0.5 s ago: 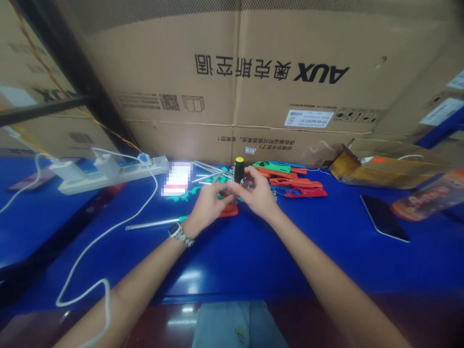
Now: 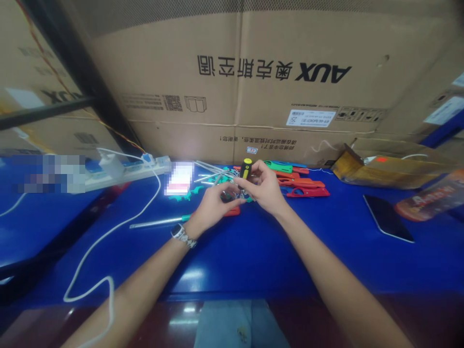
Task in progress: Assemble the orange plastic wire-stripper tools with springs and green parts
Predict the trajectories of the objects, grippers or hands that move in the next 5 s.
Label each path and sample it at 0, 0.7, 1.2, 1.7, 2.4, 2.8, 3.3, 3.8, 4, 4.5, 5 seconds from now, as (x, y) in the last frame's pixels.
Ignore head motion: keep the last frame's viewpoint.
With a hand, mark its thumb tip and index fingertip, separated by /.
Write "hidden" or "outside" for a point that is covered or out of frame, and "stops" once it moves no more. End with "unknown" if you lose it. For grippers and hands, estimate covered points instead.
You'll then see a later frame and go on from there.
left hand: (244, 199)/(239, 195) (238, 214)/(236, 201) (233, 212)/(235, 205) stops
right hand: (233, 180)/(249, 176) (231, 183)/(248, 177) (233, 173)/(230, 165) (229, 165)/(231, 166) (244, 153)/(235, 160) (238, 154)/(239, 159) (243, 152)/(241, 158) (244, 153)/(244, 157) (243, 157)/(243, 162) (242, 157)/(238, 162) (248, 152)/(235, 164)

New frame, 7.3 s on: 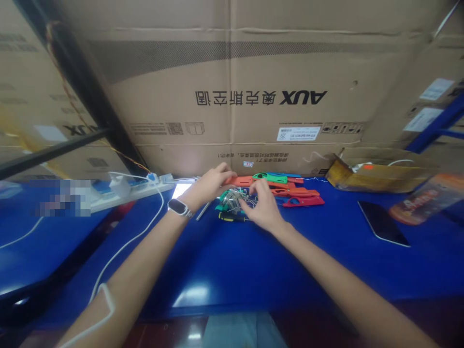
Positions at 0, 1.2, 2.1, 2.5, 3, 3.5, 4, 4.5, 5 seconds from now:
assembled orange tool with metal tube: (243, 181) (243, 174) (239, 180) (239, 180) (239, 180) (239, 180) (252, 173) (241, 181) (241, 181)
orange plastic casing half: hidden hidden (250, 177) (252, 174) (237, 207) (245, 193) (253, 185) (249, 192) (235, 231)
left hand: (235, 185)/(238, 180) (227, 173)/(234, 174) (231, 194)/(234, 193) (231, 195)/(232, 189) (240, 204)/(234, 206) (233, 196)/(230, 199) (241, 186)/(242, 186) (238, 189)/(237, 189) (225, 237)/(226, 236)
right hand: (240, 200)/(243, 191) (250, 183)/(250, 181) (253, 177)/(249, 170) (248, 174)/(241, 166) (236, 191)/(234, 190) (250, 189)/(248, 194) (261, 175)/(257, 176) (256, 179)/(252, 181) (234, 235)/(232, 228)

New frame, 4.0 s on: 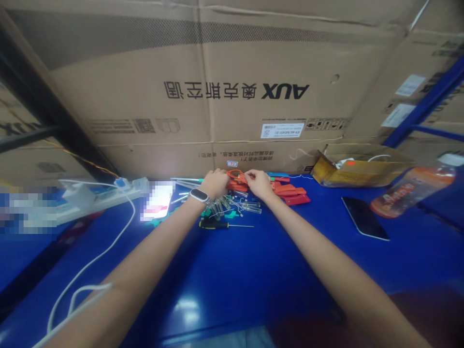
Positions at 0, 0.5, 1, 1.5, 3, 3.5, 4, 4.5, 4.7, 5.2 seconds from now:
assembled orange tool with metal tube: (236, 175) (225, 183) stops
orange plastic casing half: (239, 187) (232, 196) (218, 240) (215, 238) (213, 238) (213, 238) (214, 238) (213, 241) stops
clear plastic insert with thin tube: hidden hidden hidden (226, 207) (229, 233) (227, 234) (228, 234) (226, 235) (225, 234) (222, 237)
left hand: (226, 189)/(227, 188) (219, 194)/(219, 194) (205, 249)/(208, 247) (190, 212)/(189, 213) (182, 219)/(169, 236) (179, 219)/(171, 235) (191, 224)/(186, 232) (204, 235)/(208, 239) (207, 237)/(209, 239) (204, 240)/(208, 240)
right hand: (246, 176)/(243, 178) (241, 181)/(238, 183) (215, 246)/(214, 238) (220, 212)/(221, 213) (225, 240)/(225, 237) (224, 240)/(223, 237) (225, 239)/(225, 238) (223, 239)/(222, 238) (222, 240)/(220, 239) (221, 242)/(217, 239)

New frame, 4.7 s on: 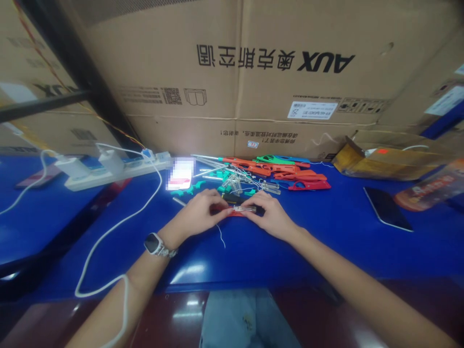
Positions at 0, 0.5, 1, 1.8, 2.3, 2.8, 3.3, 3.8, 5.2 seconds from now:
clear plastic insert with thin tube: (245, 208) (242, 210) (238, 211) (235, 210) (235, 210) (235, 209) (243, 211) stops
left hand: (229, 208)/(229, 211) (226, 211)/(228, 211) (222, 212)/(224, 210) (207, 207)/(216, 206) (198, 218)/(207, 218) (207, 200)/(215, 201) (218, 195)/(230, 192) (225, 184)/(233, 186) (241, 180)/(242, 183)
right hand: (242, 212)/(241, 211) (241, 214)/(238, 211) (238, 214)/(234, 211) (242, 214)/(235, 213) (243, 213)/(235, 211) (243, 213)/(235, 211) (254, 192)/(247, 191) (246, 180)/(247, 182) (246, 186)/(248, 187)

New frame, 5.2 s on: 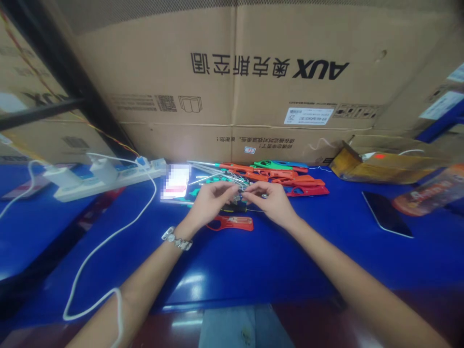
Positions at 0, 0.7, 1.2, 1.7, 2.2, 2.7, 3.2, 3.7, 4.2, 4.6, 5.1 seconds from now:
small black component with wires: (242, 191) (256, 191) (232, 181) (239, 179) (236, 189) (236, 187) (238, 185) (237, 186) (237, 187) (240, 185) (238, 190)
small green plastic part: hidden hidden (229, 195) (234, 189) (230, 188) (231, 185) (230, 182) (232, 183) (230, 184) (228, 181) (229, 186)
left hand: (237, 189)/(239, 191) (247, 195)/(244, 198) (233, 192)/(227, 191) (235, 186)/(233, 186) (232, 183)/(230, 187) (232, 184)/(229, 183) (231, 182)/(229, 182) (233, 184)/(229, 184) (233, 183)/(230, 185) (227, 180)/(222, 183) (228, 186)/(224, 189)
right hand: (243, 194)/(245, 195) (257, 194)/(258, 195) (229, 186)/(234, 187) (238, 183)/(242, 185) (235, 194)/(237, 194) (237, 191)/(239, 188) (240, 189)/(240, 188) (240, 186)/(240, 188) (238, 192)/(239, 189) (243, 189)/(239, 188) (240, 195)/(235, 195)

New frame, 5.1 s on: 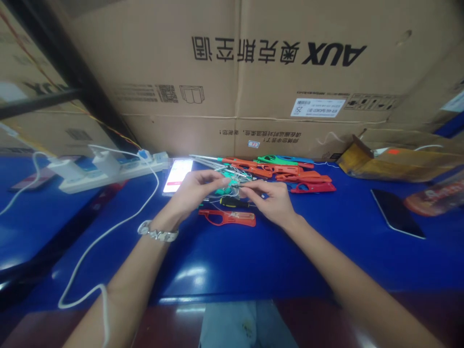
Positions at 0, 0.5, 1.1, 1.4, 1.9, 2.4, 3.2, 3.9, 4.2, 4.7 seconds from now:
small green plastic part: (231, 181) (231, 181) (228, 178) (232, 179) (230, 180) (233, 184) (234, 184) (231, 177) (231, 179) (217, 166)
left hand: (230, 181)/(226, 183) (229, 181)/(228, 184) (229, 176)/(226, 178) (234, 180)/(232, 181) (232, 179)/(229, 182) (235, 186)/(232, 188) (236, 182)/(233, 185) (232, 178)/(229, 181) (235, 178)/(231, 183) (220, 166)/(216, 171)
right hand: (242, 190)/(237, 190) (240, 191)/(237, 189) (245, 186)/(247, 185) (243, 189)/(243, 188) (244, 189)/(243, 191) (244, 191)/(241, 195) (242, 193)/(240, 196) (242, 186)/(243, 184) stops

